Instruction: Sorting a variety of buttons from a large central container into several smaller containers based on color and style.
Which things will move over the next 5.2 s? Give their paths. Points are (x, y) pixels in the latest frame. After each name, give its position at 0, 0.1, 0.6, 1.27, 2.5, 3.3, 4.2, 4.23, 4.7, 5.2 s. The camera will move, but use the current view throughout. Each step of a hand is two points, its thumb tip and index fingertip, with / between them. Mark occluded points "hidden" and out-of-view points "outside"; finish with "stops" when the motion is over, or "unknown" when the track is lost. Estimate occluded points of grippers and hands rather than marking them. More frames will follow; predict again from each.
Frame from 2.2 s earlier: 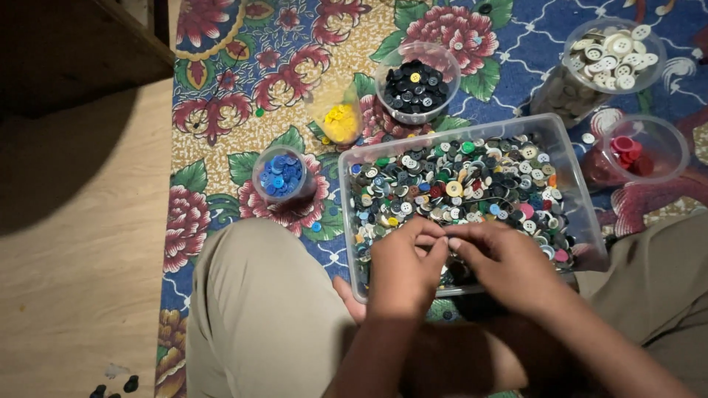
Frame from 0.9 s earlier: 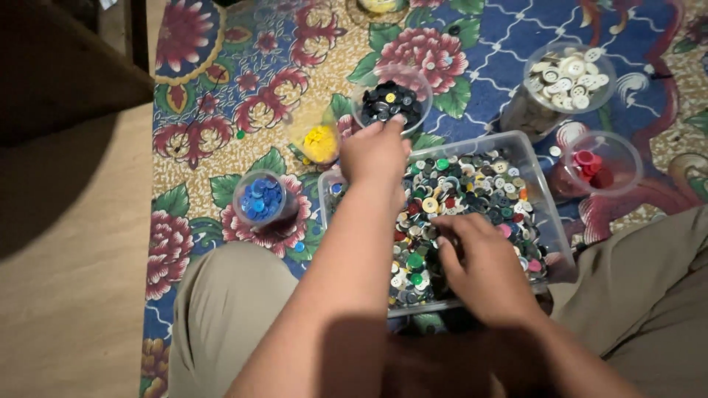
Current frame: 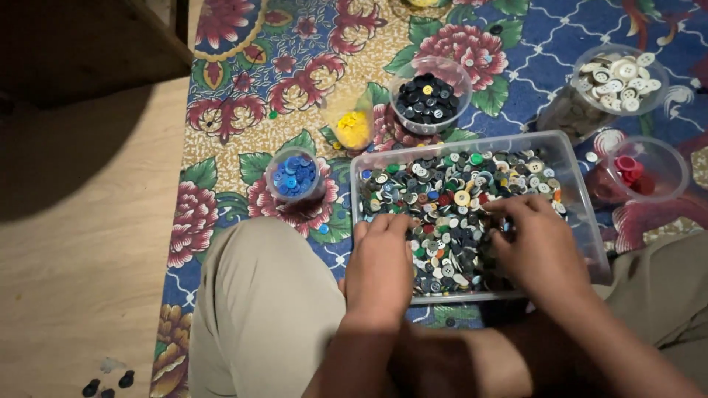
small white button: hidden hidden hidden hidden hidden (475, 221) (491, 202) (490, 201) hidden hidden
left hand: (400, 251)/(412, 225) (410, 258)/(419, 230) (424, 280)/(426, 257) (447, 266)/(453, 254) (443, 280)/(439, 257) (424, 262)/(420, 263) (426, 264)/(425, 270) (427, 264)/(426, 268) (429, 266)/(429, 260) (422, 265)/(427, 261)
right hand: (499, 240)/(490, 211) (490, 243)/(485, 226) (486, 251)/(487, 239) (469, 252)/(465, 246) (469, 258)/(466, 231) (483, 226)/(488, 227) (505, 215)/(490, 214) (506, 216)/(489, 212) (484, 183)/(475, 192) (477, 227)/(478, 209)

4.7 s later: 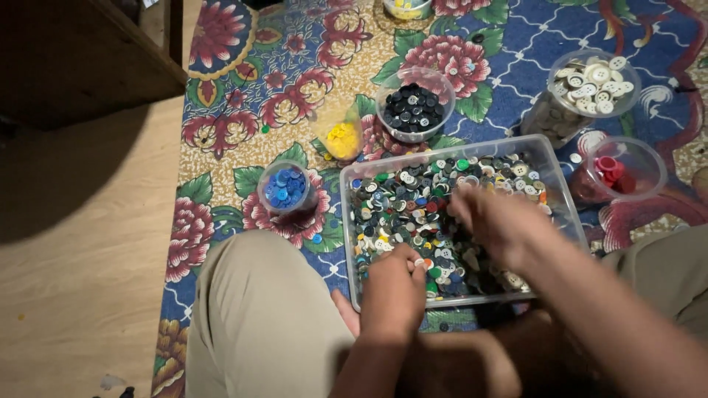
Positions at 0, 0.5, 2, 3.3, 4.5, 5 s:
left hand: (417, 271)/(418, 266) (410, 271)/(416, 267) (436, 275)/(434, 277) (401, 273)/(405, 271) (404, 254)/(406, 220) (419, 265)/(420, 232)
right hand: (468, 188)/(460, 197) (463, 231)/(464, 214) (479, 274)/(448, 273) (472, 275)/(467, 269) (473, 261)/(443, 243) (503, 207)/(508, 199)

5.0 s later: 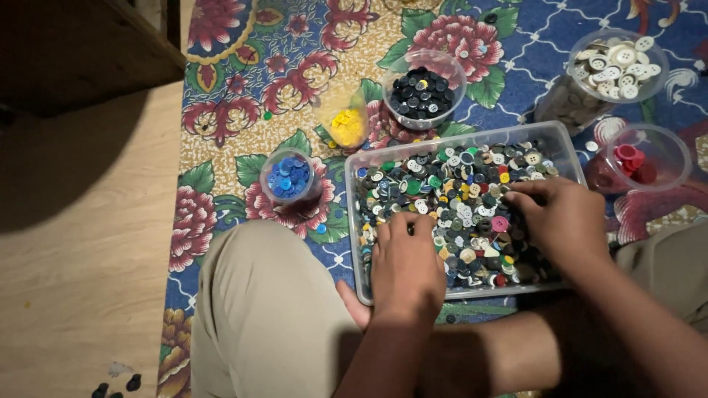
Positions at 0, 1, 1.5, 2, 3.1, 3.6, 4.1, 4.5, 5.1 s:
left hand: (427, 258)/(428, 225) (428, 266)/(427, 236) (435, 265)/(431, 240) (430, 276)/(430, 254) (437, 275)/(435, 246) (433, 262)/(422, 231) (439, 251)/(433, 239) (466, 248)/(469, 242) (453, 230)/(453, 240)
right hand: (516, 199)/(522, 190) (496, 202)/(490, 189) (457, 258)/(440, 232) (476, 199)/(478, 177) (476, 213)/(459, 179) (503, 185)/(506, 173) (510, 186)/(513, 180) (532, 214)/(533, 214) (468, 111)/(475, 98)

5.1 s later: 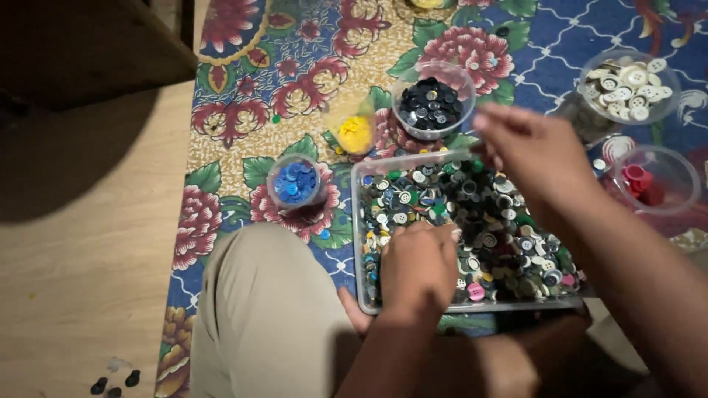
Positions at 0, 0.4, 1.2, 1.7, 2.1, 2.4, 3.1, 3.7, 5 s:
left hand: (454, 236)/(454, 245) (464, 241)/(470, 226) (476, 256)/(467, 226) (454, 268)/(446, 244) (452, 269)/(445, 244) (458, 261)/(451, 235) (473, 222)/(471, 217) (537, 210)/(537, 203) (443, 271)/(439, 244)
right hand: (473, 117)/(480, 104) (478, 246)/(474, 231) (623, 137)/(622, 137) (473, 257)/(456, 245) (513, 220)/(520, 206) (513, 220)/(522, 222) (548, 196)/(539, 190) (546, 184)/(525, 195) (466, 256)/(441, 233)

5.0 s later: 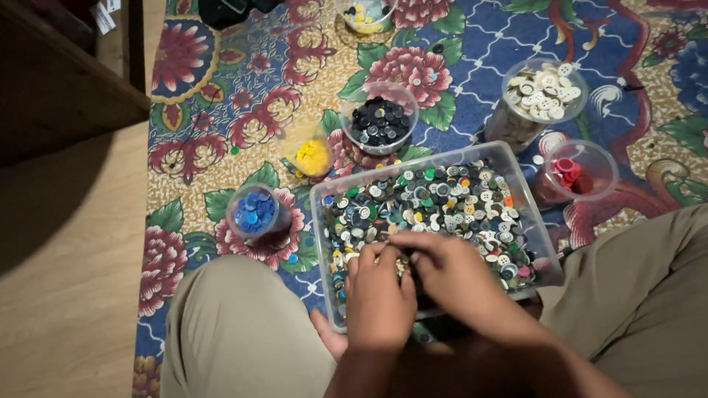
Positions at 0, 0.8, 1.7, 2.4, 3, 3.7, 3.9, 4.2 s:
small yellow button: hidden hidden (472, 221) (468, 229) (430, 236) (392, 121) (371, 105) (371, 105)
left hand: (404, 278)/(398, 252) (386, 272)/(386, 253) (411, 249)/(414, 244) (415, 256)/(412, 255) (429, 253)/(426, 247) (392, 246)/(388, 234) (389, 255)/(385, 247) (393, 274)/(388, 259)
right hand: (422, 261)/(397, 242) (447, 222)/(442, 210) (481, 229)/(480, 221) (474, 239)/(473, 233) (433, 245)/(434, 231) (403, 137)/(398, 132) (441, 177)/(438, 162) (448, 242)/(455, 215)

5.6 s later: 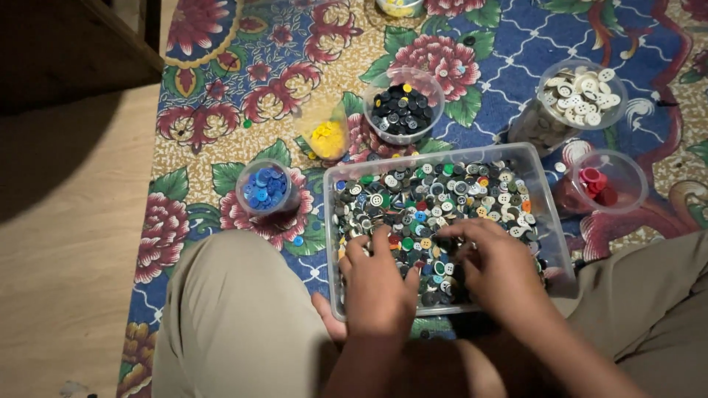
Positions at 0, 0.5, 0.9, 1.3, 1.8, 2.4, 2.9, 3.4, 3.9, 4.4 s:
left hand: (414, 272)/(389, 231) (421, 275)/(426, 230) (409, 289)/(411, 265) (350, 240)/(347, 223) (363, 251)/(365, 243) (389, 286)/(391, 281) (407, 290)/(408, 277) (421, 272)/(427, 263) (325, 160)/(330, 154) (424, 276)/(414, 252)
right hand: (469, 260)/(445, 236) (442, 276)/(440, 249) (444, 290)/(433, 269) (470, 263)/(465, 247) (463, 267)/(458, 251) (460, 278)/(452, 269) (437, 280)/(441, 276) (437, 264)/(434, 266) (437, 256)/(424, 251) (440, 277)/(436, 244)

